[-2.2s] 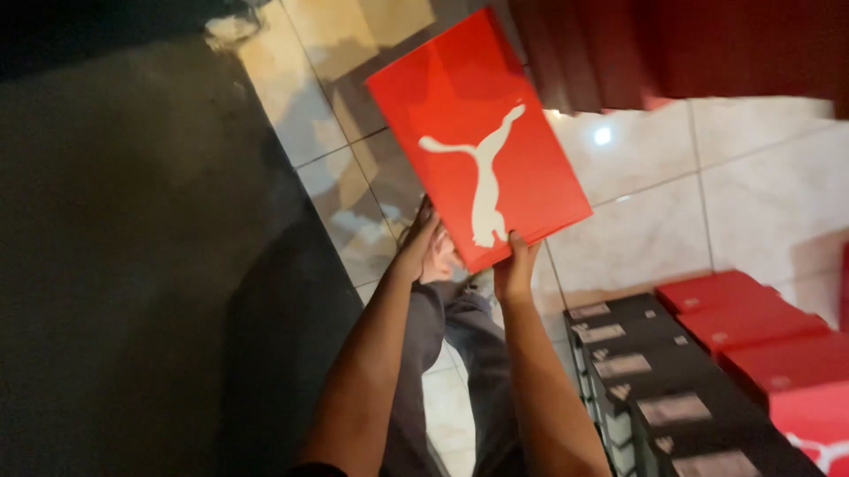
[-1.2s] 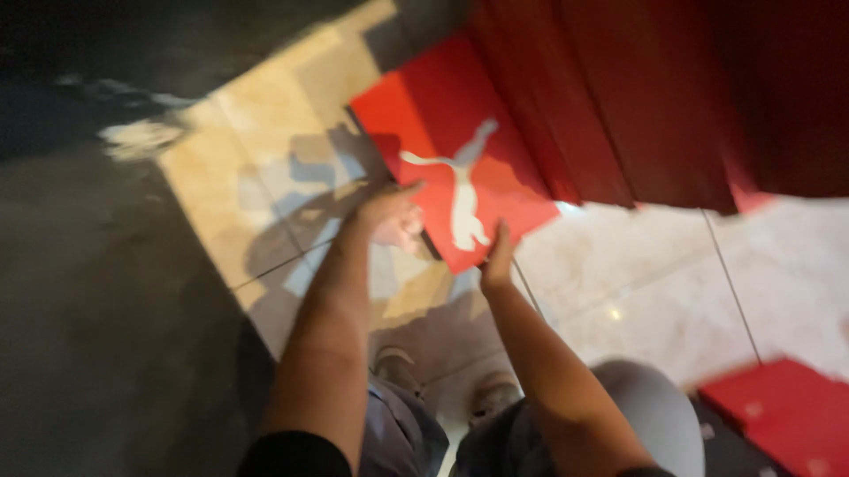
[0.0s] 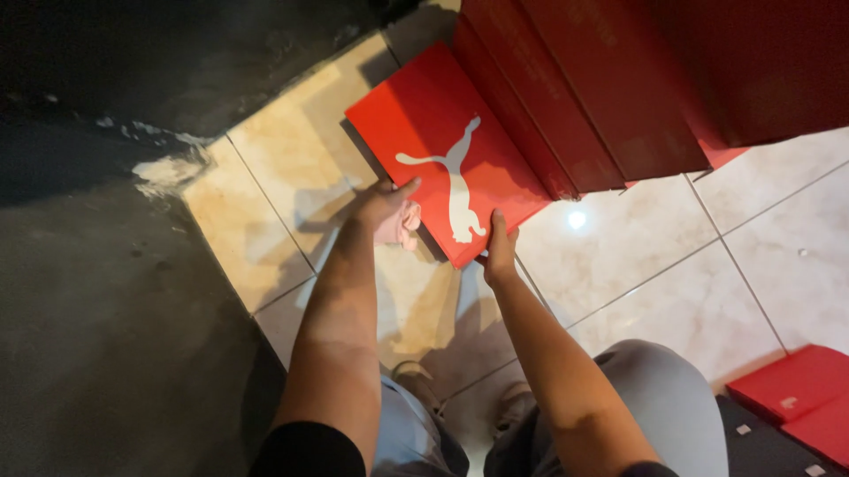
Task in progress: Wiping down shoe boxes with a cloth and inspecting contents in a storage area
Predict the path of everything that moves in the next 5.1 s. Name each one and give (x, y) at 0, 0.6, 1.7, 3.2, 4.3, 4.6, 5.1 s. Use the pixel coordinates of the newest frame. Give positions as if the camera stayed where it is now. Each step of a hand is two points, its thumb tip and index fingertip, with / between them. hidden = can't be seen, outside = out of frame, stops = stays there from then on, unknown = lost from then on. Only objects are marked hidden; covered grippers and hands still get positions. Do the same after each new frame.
red Puma shoe box: (447, 156) (453, 153) (429, 53) stops
pink cloth: (399, 223) (402, 219) (599, 330) outside outside outside outside
left hand: (419, 181)/(400, 192) (423, 173)/(400, 184) (580, 271)/(585, 292) outside outside outside outside
right hand: (497, 203)/(508, 216) (501, 197)/(515, 211) (603, 331)/(570, 316) outside unknown

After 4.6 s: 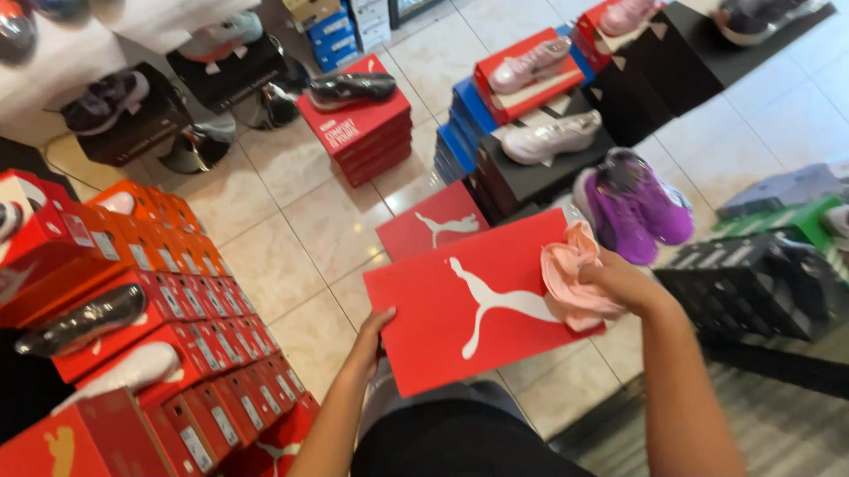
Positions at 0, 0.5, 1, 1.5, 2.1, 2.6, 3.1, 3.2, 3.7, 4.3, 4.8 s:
red Puma shoe box: (480, 299) (497, 306) stops
pink cloth: (574, 278) (550, 283) (506, 284) (465, 341) (479, 317) (398, 254) (490, 240) (441, 245) (528, 232) (448, 286) (478, 271)
left hand: (395, 304)/(388, 303) (426, 292)/(396, 277) (409, 295)/(395, 274) (406, 300)/(393, 278) (409, 294)/(395, 274) (433, 299)/(389, 275) (428, 295)/(393, 273) (429, 293)/(395, 272) (430, 296)/(395, 274) (413, 298)/(392, 271) (409, 291)/(395, 271)
right hand: (578, 278)/(575, 260) (571, 285)/(590, 250) (490, 314)/(498, 278) (479, 372)/(456, 350) (485, 347)/(475, 309) (396, 264)/(411, 258) (491, 246)/(499, 250) (439, 242)/(454, 252) (544, 234)/(548, 241) (434, 332)/(421, 308) (453, 303)/(446, 277)

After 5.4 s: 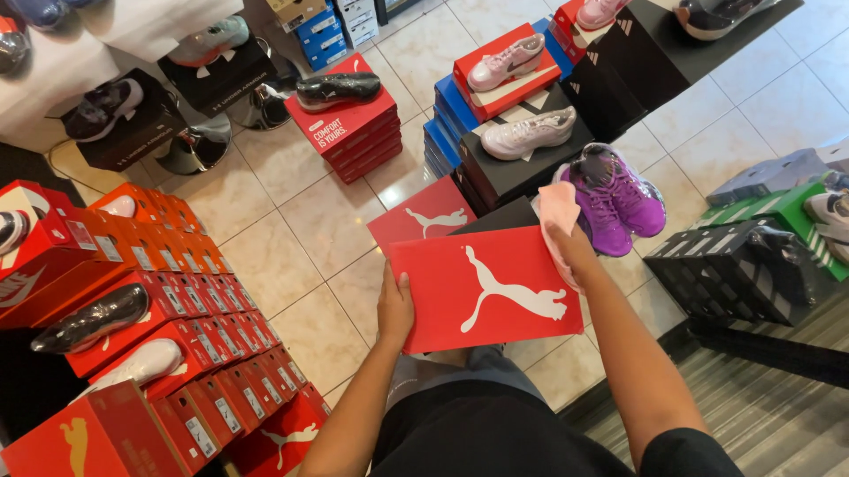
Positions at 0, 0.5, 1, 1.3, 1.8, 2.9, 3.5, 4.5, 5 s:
red Puma shoe box: (486, 289) (486, 287) (479, 285) (476, 282) (474, 275) (477, 266) (489, 269) (492, 277) (492, 276)
pink cloth: (558, 223) (569, 280) (578, 307) (585, 337) (428, 339) (409, 331) (448, 310) (394, 292) (388, 238)
left hand: (405, 275)/(390, 259) (409, 271)/(395, 256) (404, 269)/(389, 250) (399, 263)/(385, 244) (399, 258)/(383, 239) (402, 252)/(384, 232) (449, 340)/(451, 301) (408, 310)/(406, 295) (398, 252)/(398, 241)
right hand: (550, 226)/(563, 216) (552, 279)/(567, 276) (578, 289)/(581, 301) (580, 338)/(578, 333) (429, 327)/(443, 316) (442, 315)/(434, 302) (473, 311)/(450, 305) (534, 280)/(579, 241) (535, 282)/(578, 243)

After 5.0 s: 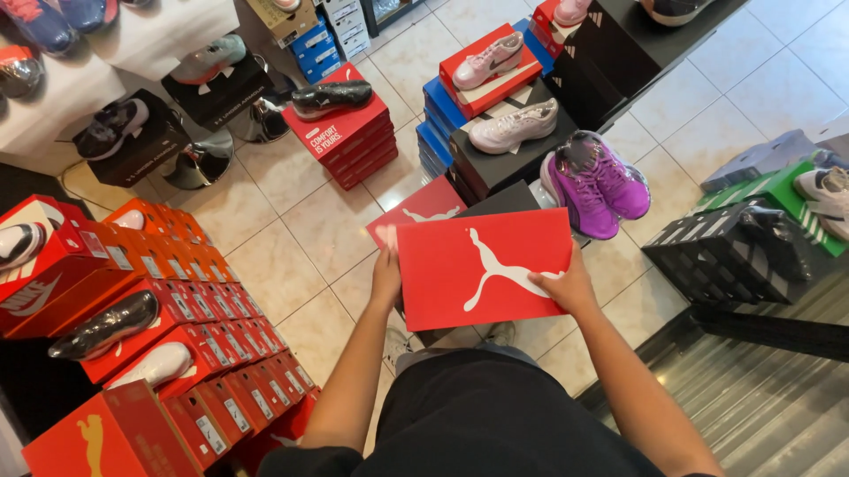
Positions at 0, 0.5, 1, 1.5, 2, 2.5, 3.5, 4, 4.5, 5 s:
red Puma shoe box: (486, 269) (491, 264) (487, 314) (488, 320) (499, 326) (496, 332) (495, 330) (492, 331) (508, 288) (492, 276)
pink cloth: (386, 238) (389, 277) (438, 305) (579, 334) (555, 330) (578, 340) (523, 370) (488, 326) (368, 260) (407, 324)
left hand: (395, 250)/(395, 242) (394, 293)/(393, 274) (423, 322)/(439, 300) (579, 362)/(594, 343) (548, 356)/(557, 340) (572, 363)/(594, 341) (509, 403)/(540, 383) (498, 349)/(502, 329) (342, 232)/(351, 253) (428, 282)/(409, 274)
right hand: (526, 272)/(566, 234) (556, 265)/(589, 238) (641, 390)/(630, 346) (626, 403)/(606, 370) (635, 400)/(613, 368) (632, 405)/(611, 370) (633, 399)/(612, 370) (629, 390)/(609, 364) (647, 317)/(649, 297) (556, 263)/(566, 248)

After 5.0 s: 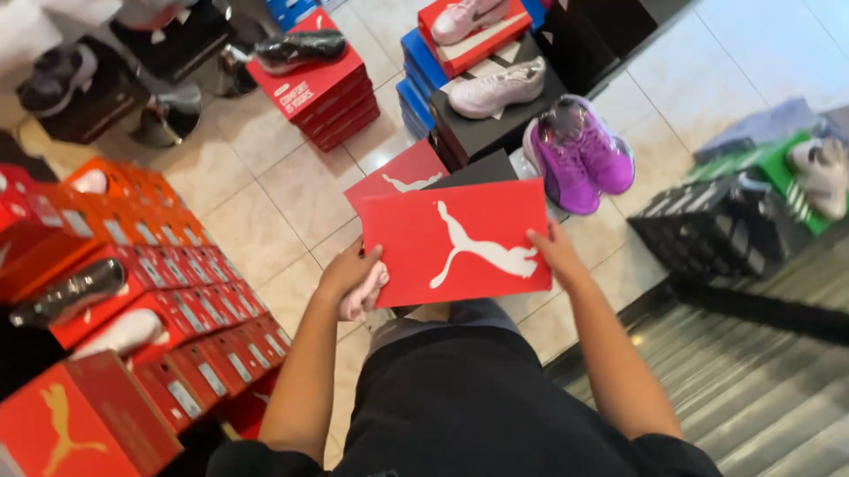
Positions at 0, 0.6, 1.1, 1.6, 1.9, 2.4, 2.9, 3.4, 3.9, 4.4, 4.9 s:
red Puma shoe box: (458, 242) (452, 273) (346, 396) outside outside (262, 409) (254, 411) (250, 420) (227, 422) stops
pink cloth: (363, 291) (359, 341) outside outside outside (248, 468) (279, 437) (272, 447) (275, 444) (273, 427) (232, 344)
left hand: (386, 248)/(369, 238) (370, 294)/(370, 296) outside outside outside (236, 456)/(235, 461) (253, 446)/(263, 453) (246, 455)/(256, 447) (258, 458)/(264, 454) (255, 436)/(259, 427) (214, 345)/(221, 339)
right hand: (525, 230)/(538, 214) (519, 254)/(525, 235) (423, 334)/(419, 318) (344, 439)/(343, 425) (317, 418)/(320, 413) (289, 379)/(294, 375) (277, 389)/(284, 389) (264, 405)/(275, 401) (284, 418)/(287, 402) (281, 432)/(282, 414) (228, 360)/(237, 334)

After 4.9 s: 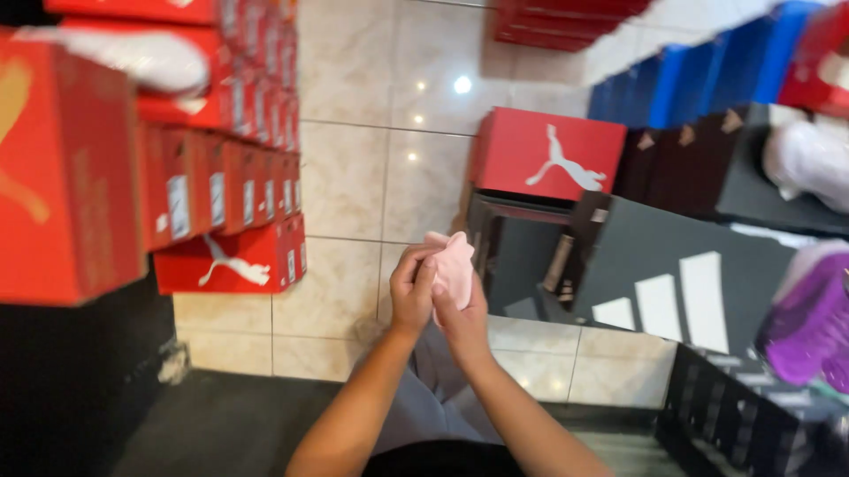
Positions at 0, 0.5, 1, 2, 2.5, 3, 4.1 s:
red Puma shoe box: (550, 156) (550, 156) (550, 167) (530, 174) (556, 116) (682, 248) (685, 264)
pink cloth: (451, 272) (712, 158) (639, 145) (600, 159) (748, 98) outside outside
left hand: (432, 256)/(441, 253) (512, 161)/(511, 157) (527, 141)/(497, 144) (511, 97)/(491, 94) outside/(506, 13) (778, 155)/(689, 160) (721, 195)/(682, 168)
right hand: (431, 287)/(454, 256) (682, 160)/(703, 154) (630, 141)/(642, 142) (590, 147)/(606, 155) (755, 84)/(753, 77) outside (824, 258)/outside

